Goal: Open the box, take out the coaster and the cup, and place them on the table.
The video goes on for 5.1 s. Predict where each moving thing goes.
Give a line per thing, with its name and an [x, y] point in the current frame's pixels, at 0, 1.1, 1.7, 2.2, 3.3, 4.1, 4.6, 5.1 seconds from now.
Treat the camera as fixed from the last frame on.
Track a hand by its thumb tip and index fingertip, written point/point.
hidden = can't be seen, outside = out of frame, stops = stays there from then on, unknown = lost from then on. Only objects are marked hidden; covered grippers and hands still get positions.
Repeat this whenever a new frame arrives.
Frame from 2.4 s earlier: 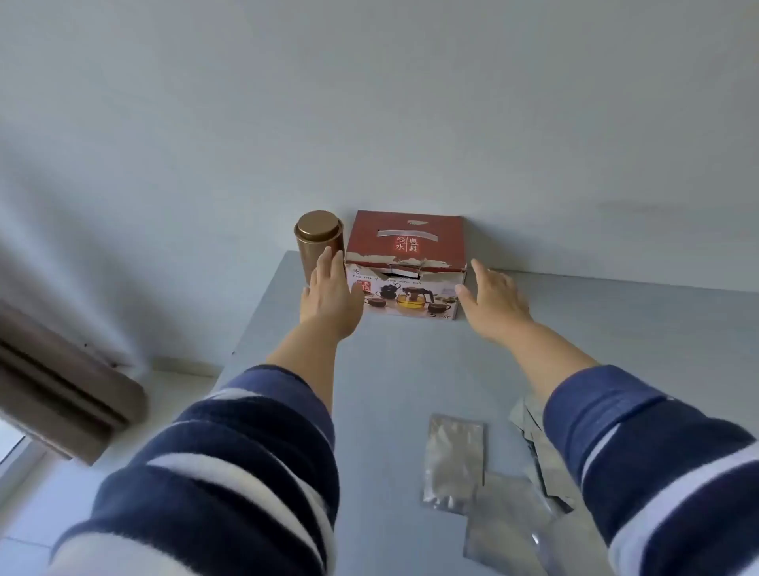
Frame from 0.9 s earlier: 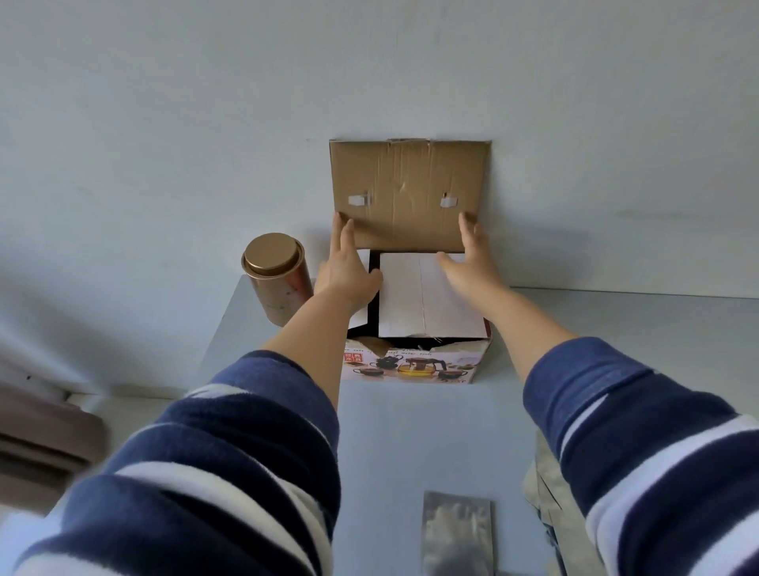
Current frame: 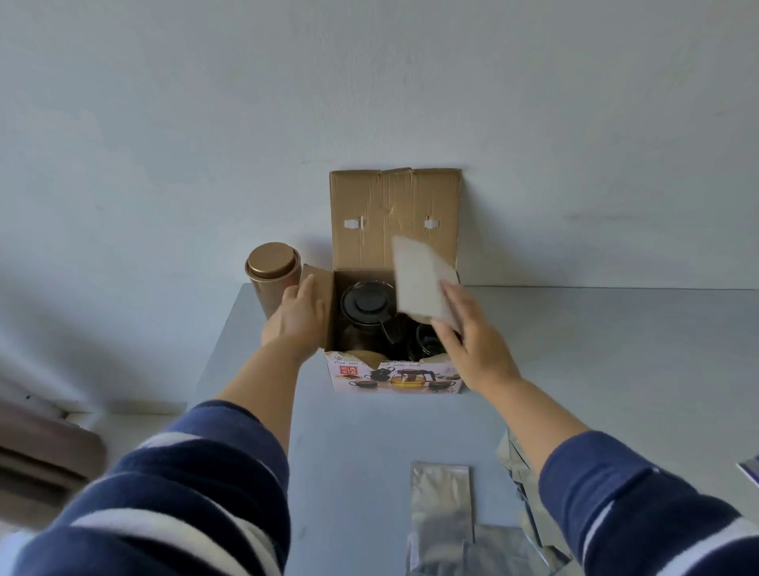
round wooden coaster: [365, 357] hidden hidden [415, 340] [630, 292] [715, 355] [713, 372] [733, 364]
round wooden coaster: hidden [426, 295] [435, 295] [472, 283] [649, 299] [704, 361] [701, 374] [712, 369]
left hand: [320, 298]/[310, 275] [370, 345]/[354, 356] [388, 352]/[355, 351] [395, 320]/[352, 316] [603, 316]/[563, 299] [660, 378]/[587, 341] [644, 391]/[578, 353] [536, 316]/[514, 295]
right hand: [431, 316]/[439, 281] [413, 319]/[430, 282] [420, 318]/[428, 287] [447, 305]/[462, 270] [624, 319]/[639, 298] [674, 380]/[682, 348] [674, 393]/[682, 359] [604, 337]/[595, 307]

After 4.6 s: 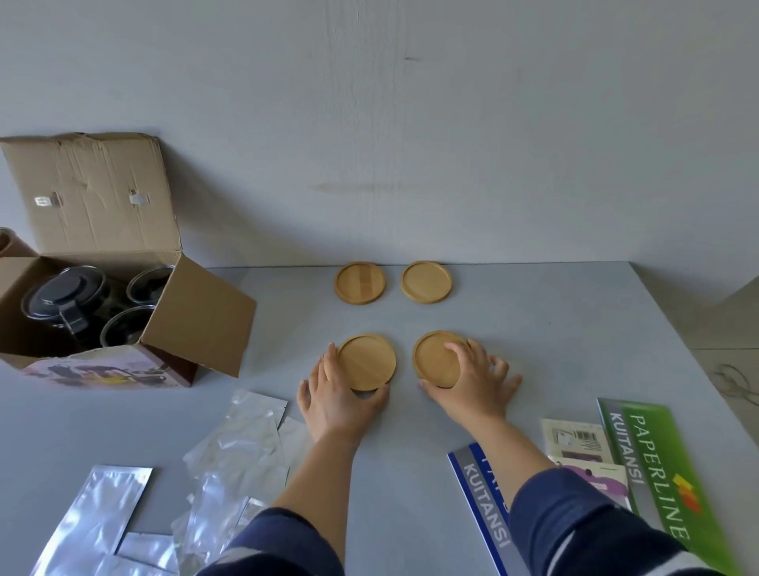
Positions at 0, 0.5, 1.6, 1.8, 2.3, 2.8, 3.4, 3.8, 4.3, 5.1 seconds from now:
glass cup with black handle: [128, 329] [128, 329] [149, 329] [143, 330] [91, 287] [289, 247] [355, 271] stops
glass cup with black handle: [151, 286] [151, 286] [150, 289] [144, 286] [141, 229] [365, 232] [430, 266] stops
glass cup with black handle: hidden hidden hidden hidden [137, 345] [137, 345] [137, 345] [137, 345] [137, 345] [152, 342]
left hand: [382, 379]/[323, 340] [215, 303]/[203, 280] [144, 339]/[114, 331] [146, 337]/[112, 333] [109, 301]/[84, 272] [300, 264]/[274, 230] [365, 285]/[343, 253] [332, 272]/[295, 231] [132, 311]/[133, 302] [142, 351]/[138, 345]
right hand: [419, 379]/[447, 341] [318, 324]/[327, 289] [158, 307]/[160, 267] [144, 316]/[148, 257] [118, 262]/[160, 201] [339, 257]/[377, 223] [415, 287]/[445, 245] [406, 274]/[424, 210] [176, 272]/[174, 247] [166, 304]/[168, 283]

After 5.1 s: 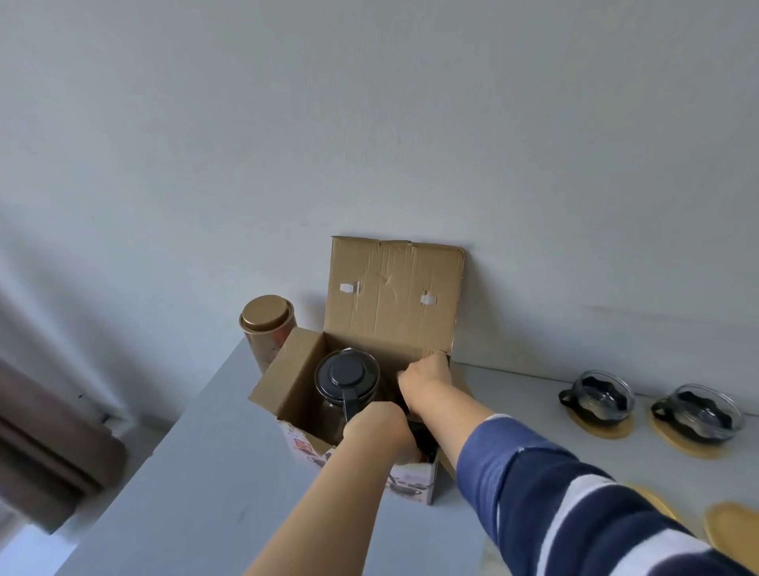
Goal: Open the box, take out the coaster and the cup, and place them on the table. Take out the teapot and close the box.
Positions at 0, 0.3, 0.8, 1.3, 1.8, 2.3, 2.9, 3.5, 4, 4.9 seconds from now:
glass cup with black handle: [415, 441] [420, 440] [412, 438] [473, 361] [671, 482] [667, 518] stops
glass cup with black handle: [412, 390] [411, 379] [491, 359] [629, 393] outside outside outside stops
glass teapot with black lid: [347, 385] [347, 385] [347, 385] [347, 385] [347, 385] [347, 385] [347, 385] [347, 387] [358, 373] [537, 372]
left hand: [413, 451]/[396, 438] [414, 439]/[405, 425] [405, 441]/[396, 429] [497, 389]/[445, 320] [718, 533]/[637, 447] [699, 558]/[641, 472] [558, 440]/[524, 385] [345, 429]/[294, 367] stops
right hand: [416, 397]/[409, 373] [429, 389]/[405, 339] [479, 386]/[498, 323] [613, 422]/[634, 355] outside outside [681, 504]/[675, 426] [358, 411]/[371, 436] [358, 394]/[365, 413] [544, 401]/[557, 411]

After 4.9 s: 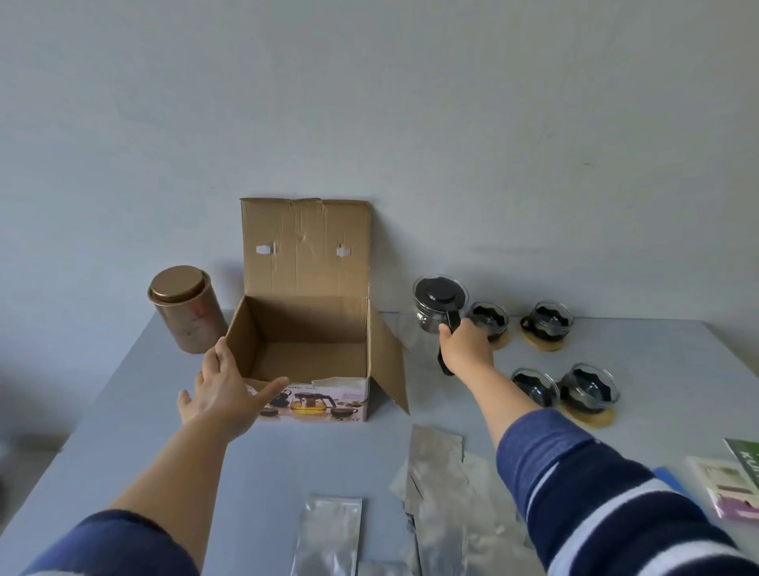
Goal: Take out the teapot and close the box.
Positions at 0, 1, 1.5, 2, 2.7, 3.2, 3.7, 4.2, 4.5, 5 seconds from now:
red-lidded cardboard box: [306, 360] [292, 365] [242, 383] [255, 374] [272, 345] [268, 342] [276, 336] [283, 331] [284, 328] [289, 320]
left hand: [286, 375]/[218, 333] [210, 379]/[170, 346] [184, 385]/[153, 329] [233, 402]/[204, 338] [244, 370]/[216, 312] [195, 299]/[184, 289] [213, 323]/[213, 311] [218, 324]/[201, 304] [224, 322]/[220, 308] [215, 320]/[208, 335]
right hand: [446, 324]/[457, 331] [385, 401]/[394, 395] [373, 355]/[376, 340] [263, 383]/[269, 368] [315, 269]/[338, 240] [318, 308]/[341, 284] [329, 336]/[346, 308] [338, 334]/[351, 310] [334, 335]/[340, 310] [338, 327]/[339, 298]

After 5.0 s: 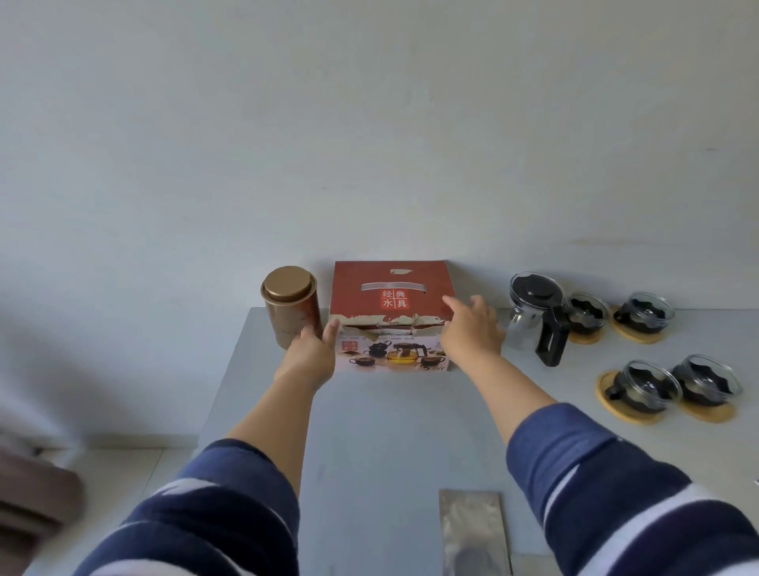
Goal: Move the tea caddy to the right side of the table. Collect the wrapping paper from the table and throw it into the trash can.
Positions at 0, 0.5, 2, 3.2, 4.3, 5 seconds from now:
gold tea caddy: [292, 305] [290, 306] [670, 296] [707, 301] stops
bunch of silver foil wrappers: [489, 534] [489, 534] [489, 534] [489, 534] [489, 534] outside
left hand: [334, 318]/[317, 334] [311, 458]/[285, 415] [603, 431]/[564, 393] [601, 433]/[567, 388] [548, 482]/[510, 438] outside/[516, 543]
right hand: [454, 323]/[449, 294] [273, 342]/[305, 295] [657, 304]/[694, 279] [700, 307]/[734, 292] [672, 489]/[663, 448] outside/[597, 551]

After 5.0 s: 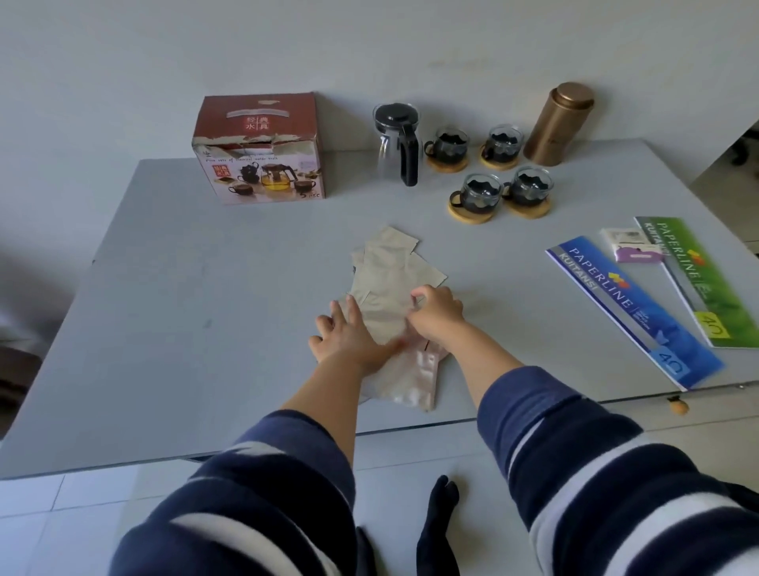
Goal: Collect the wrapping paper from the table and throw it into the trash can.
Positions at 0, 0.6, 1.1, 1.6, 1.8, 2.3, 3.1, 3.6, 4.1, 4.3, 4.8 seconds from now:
bunch of silver foil wrappers: [397, 318] [392, 329] [401, 328] [408, 338] [414, 343] [479, 336] outside outside [750, 556] [741, 560] [741, 560]
left hand: [410, 334]/[348, 292] [400, 369]/[349, 286] [396, 355]/[345, 282] [395, 344]/[371, 337] [408, 338]/[382, 345] [490, 321]/[445, 313] outside outside outside outside outside
right hand: [414, 306]/[413, 298] [371, 239]/[372, 227] [387, 285]/[400, 281] [415, 346]/[434, 323] [424, 340]/[437, 327] [509, 335]/[516, 319] outside outside outside outside outside

